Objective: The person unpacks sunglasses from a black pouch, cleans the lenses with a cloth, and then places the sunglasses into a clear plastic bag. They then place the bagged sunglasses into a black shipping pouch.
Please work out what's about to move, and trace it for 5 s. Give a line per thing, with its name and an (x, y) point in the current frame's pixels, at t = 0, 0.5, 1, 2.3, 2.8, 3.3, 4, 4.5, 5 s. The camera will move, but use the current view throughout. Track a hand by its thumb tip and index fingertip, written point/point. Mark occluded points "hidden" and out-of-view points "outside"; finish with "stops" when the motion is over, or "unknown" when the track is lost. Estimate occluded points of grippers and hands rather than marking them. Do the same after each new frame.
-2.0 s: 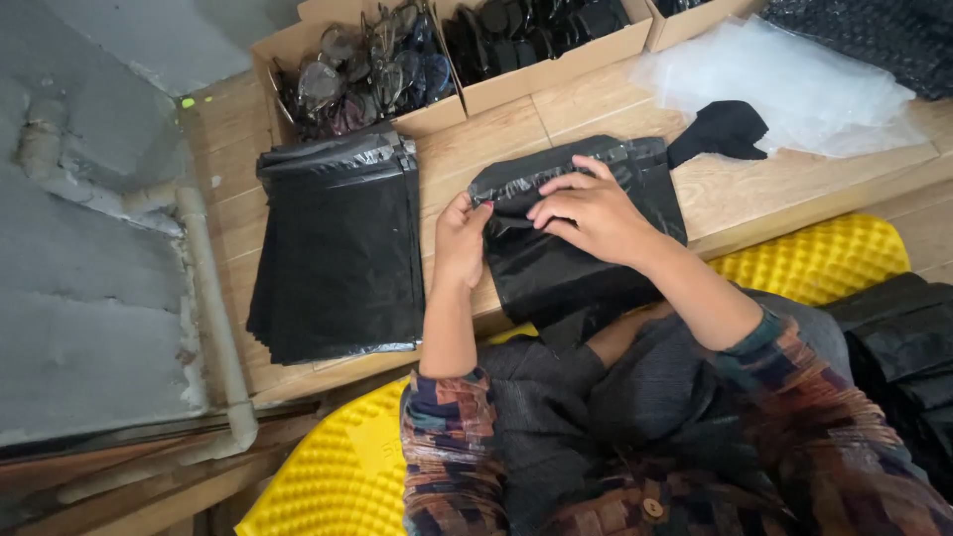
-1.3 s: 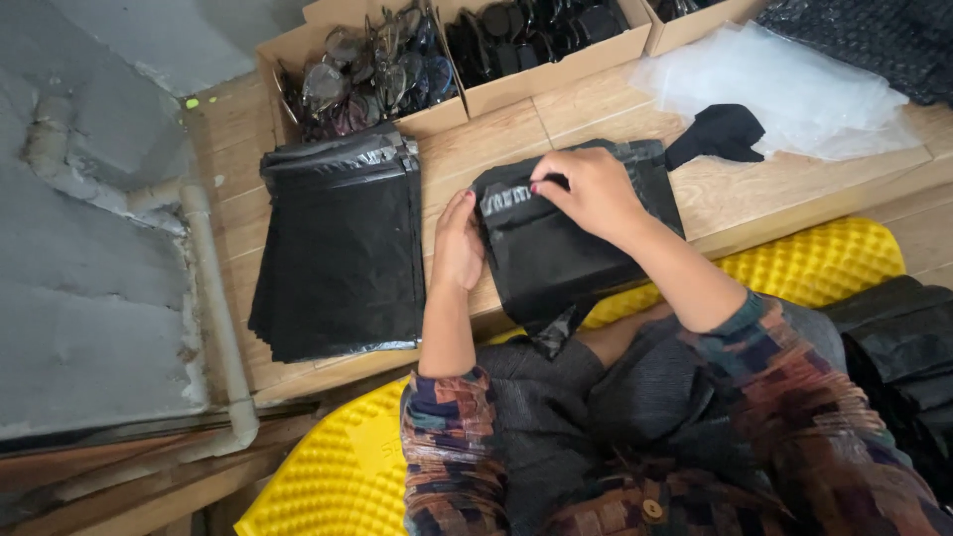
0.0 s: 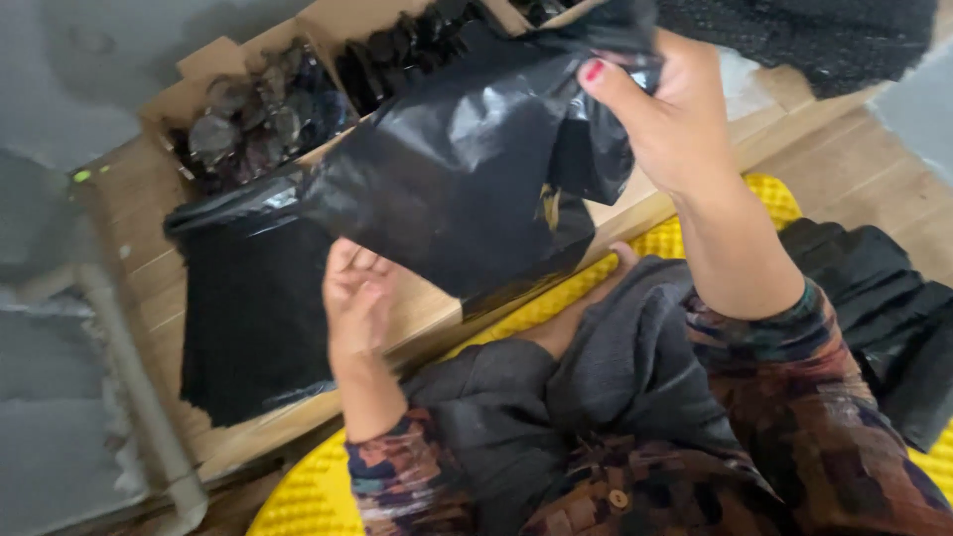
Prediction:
black plastic shipping pouch: (469, 171) (478, 177) (501, 190) (270, 306) stops
black plastic shipping pouch: (529, 268) (529, 268) (529, 268) (529, 268) (529, 268) (530, 228) (428, 219) (422, 216) (445, 196)
left hand: (378, 282)/(354, 241) (387, 252)/(370, 241) (406, 265)/(392, 258) (284, 385)/(241, 416) (450, 299)/(425, 289) (461, 229)/(453, 228) (361, 164)/(360, 159) (382, 141)/(354, 78) (502, 234)/(456, 208)
right hand: (589, 65)/(602, 81) (583, 122)/(586, 117) (574, 176)/(582, 148) (460, 198)/(450, 169) (575, 200)/(586, 188) (577, 204)/(590, 187) (474, 201)/(523, 119) (452, 180)/(453, 115) (534, 207)/(553, 137)

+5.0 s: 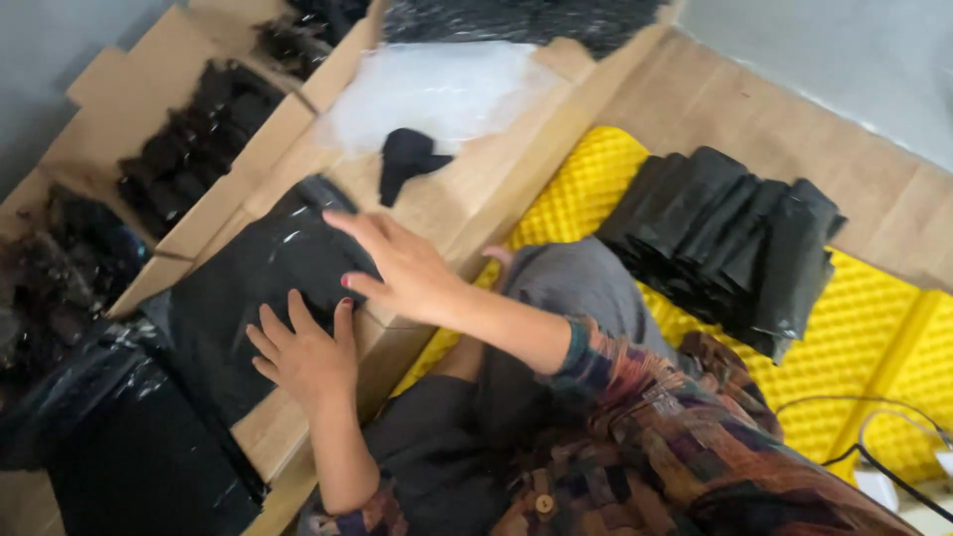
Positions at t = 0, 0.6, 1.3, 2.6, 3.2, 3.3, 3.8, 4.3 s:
black cleaning cloth: (408, 158) (408, 158) (408, 158) (408, 158) (425, 109) (423, 82) (476, 87) (472, 64)
left hand: (344, 305)/(290, 296) (425, 300)/(400, 296) (482, 292)/(471, 286) (396, 205)/(384, 194) (399, 104)/(407, 100) (396, 81)/(404, 76) (402, 92)/(411, 104) (384, 84)/(396, 85)
right hand: (344, 282)/(324, 215) (522, 345)/(525, 287) (575, 374)/(557, 301) (456, 159)/(448, 135) (438, 58)/(435, 49) (438, 40)/(437, 39) (510, 48)/(499, 45) (489, 60)/(485, 54)

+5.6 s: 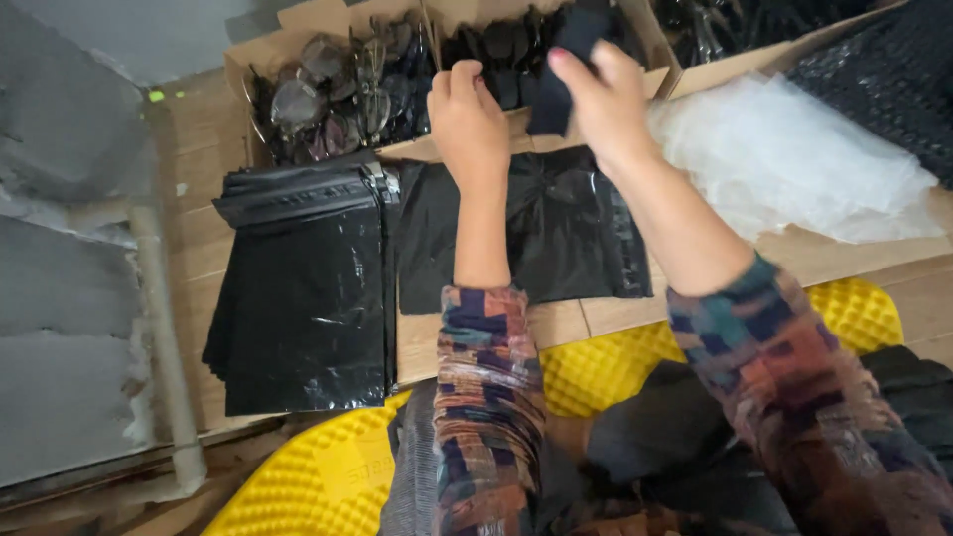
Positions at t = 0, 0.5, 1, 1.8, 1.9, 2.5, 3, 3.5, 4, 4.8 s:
black cleaning cloth: (566, 67) (568, 100) (569, 133) outside outside outside outside outside outside outside
black sunglasses with white lettering: hidden hidden hidden (722, 415) (738, 428) (689, 477) (725, 501) (746, 507) outside outside
left hand: (473, 82)/(478, 71) (471, 137)/(460, 121) (508, 124)/(497, 93) (696, 406)/(733, 391) (672, 419)/(742, 423) (643, 481)/(627, 417) (628, 497)/(735, 467) (642, 526)/(749, 499) outside outside

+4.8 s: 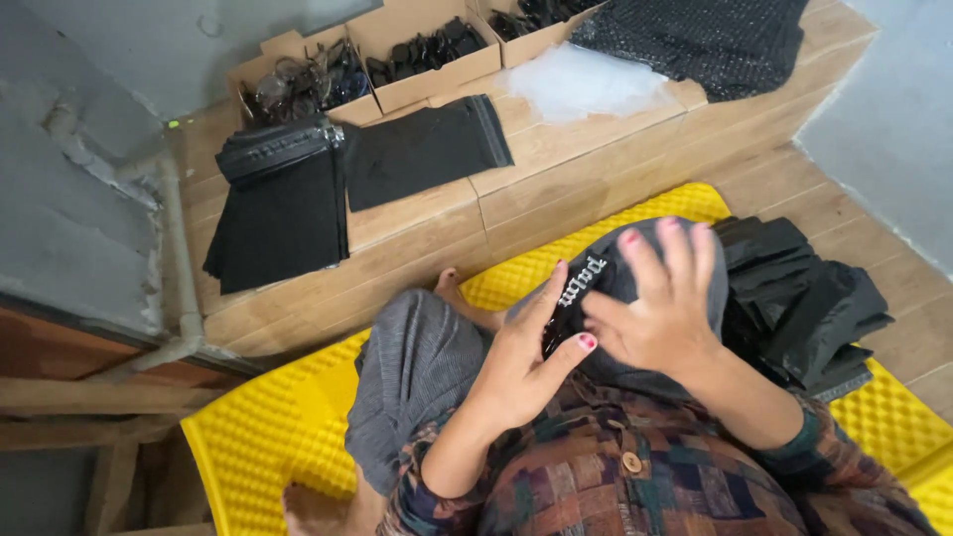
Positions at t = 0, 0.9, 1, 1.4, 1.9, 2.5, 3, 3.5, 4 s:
black cleaning cloth: (599, 331) (567, 449) (567, 389) (519, 396) (462, 301) (485, 198) (516, 152) (461, 270) (496, 225)
black sunglasses with white lettering: (573, 298) (504, 459) (514, 430) (504, 279) (493, 231) (498, 237) (503, 242) (456, 208) (496, 176)
left hand: (583, 334)/(560, 260) (511, 422)/(540, 412) (515, 388)/(541, 386) (475, 304)/(512, 301) (473, 301)/(435, 257) (465, 232)/(486, 237) (495, 229)/(512, 230) (447, 225)/(430, 217) (475, 220)/(475, 194)
right hand: (578, 329)/(580, 298) (567, 399)/(544, 334) (576, 340)/(564, 318) (557, 441)/(509, 371) (498, 295)/(466, 255) (482, 233)/(478, 170) (525, 125)/(507, 132) (481, 291)/(438, 263) (502, 221)/(471, 198)

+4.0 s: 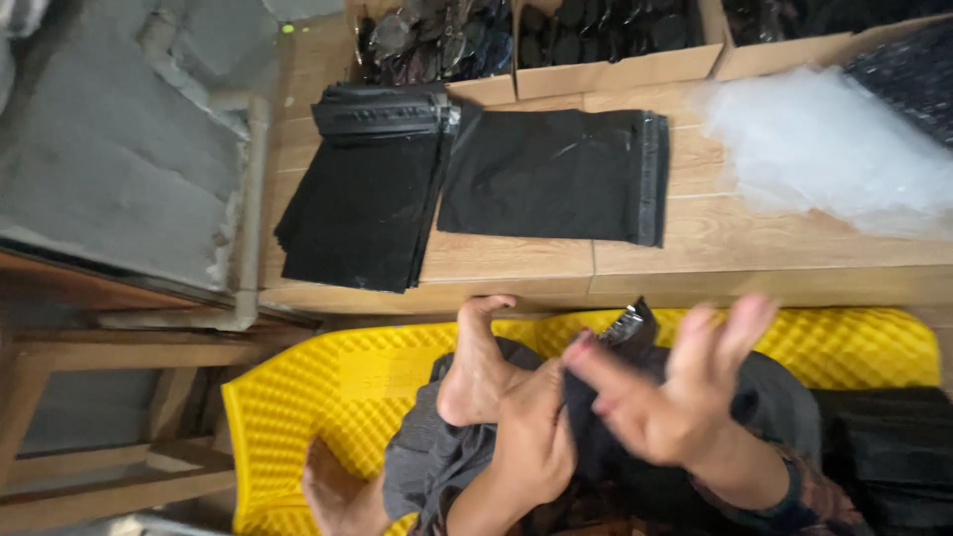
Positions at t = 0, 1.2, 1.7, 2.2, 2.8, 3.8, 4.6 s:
black cleaning cloth: (596, 417) (650, 498) (616, 521) outside (530, 526) outside (659, 510)
black sunglasses with white lettering: (625, 335) outside (571, 442) (562, 432) (581, 416) hidden (593, 500)
left hand: (569, 394)/(585, 341) (598, 519)/(649, 492) (557, 469)/(618, 424) (542, 436)/(580, 459) (532, 465)/(591, 517) outside/(630, 527) (593, 436)/(621, 495)
right hand: (606, 412)/(577, 353) outside/(686, 439) outside outside outside/(552, 499) outside/(658, 519) (689, 434)/(678, 447)

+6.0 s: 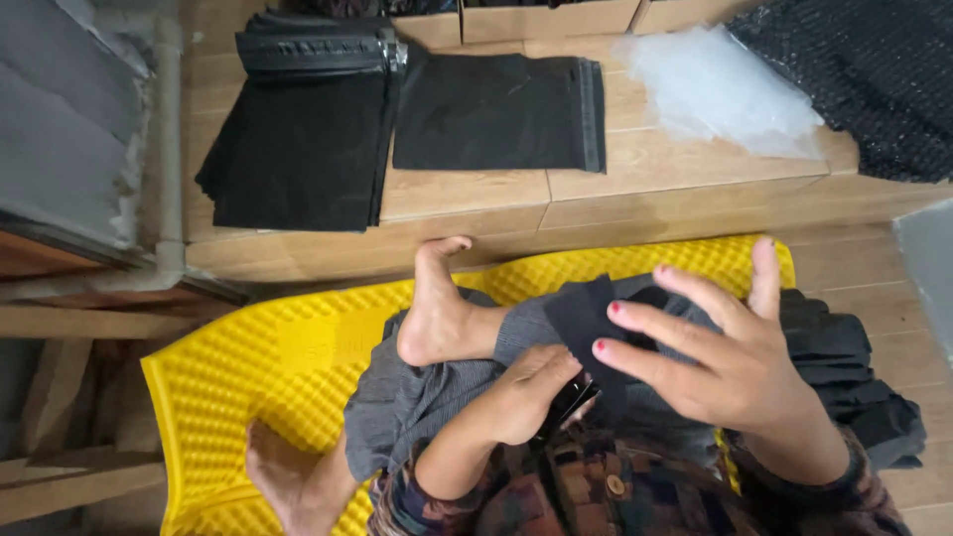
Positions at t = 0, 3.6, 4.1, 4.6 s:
black cleaning cloth: (593, 328) (672, 424) (662, 501) outside
black sunglasses with white lettering: (569, 402) (646, 460) (652, 527) outside
left hand: (581, 350)/(605, 382) (630, 462)/(639, 500) (634, 482)/outside (618, 519)/outside
right hand: (631, 342)/(599, 347) (758, 447)/(698, 398) (637, 459)/(849, 513) (668, 496)/outside

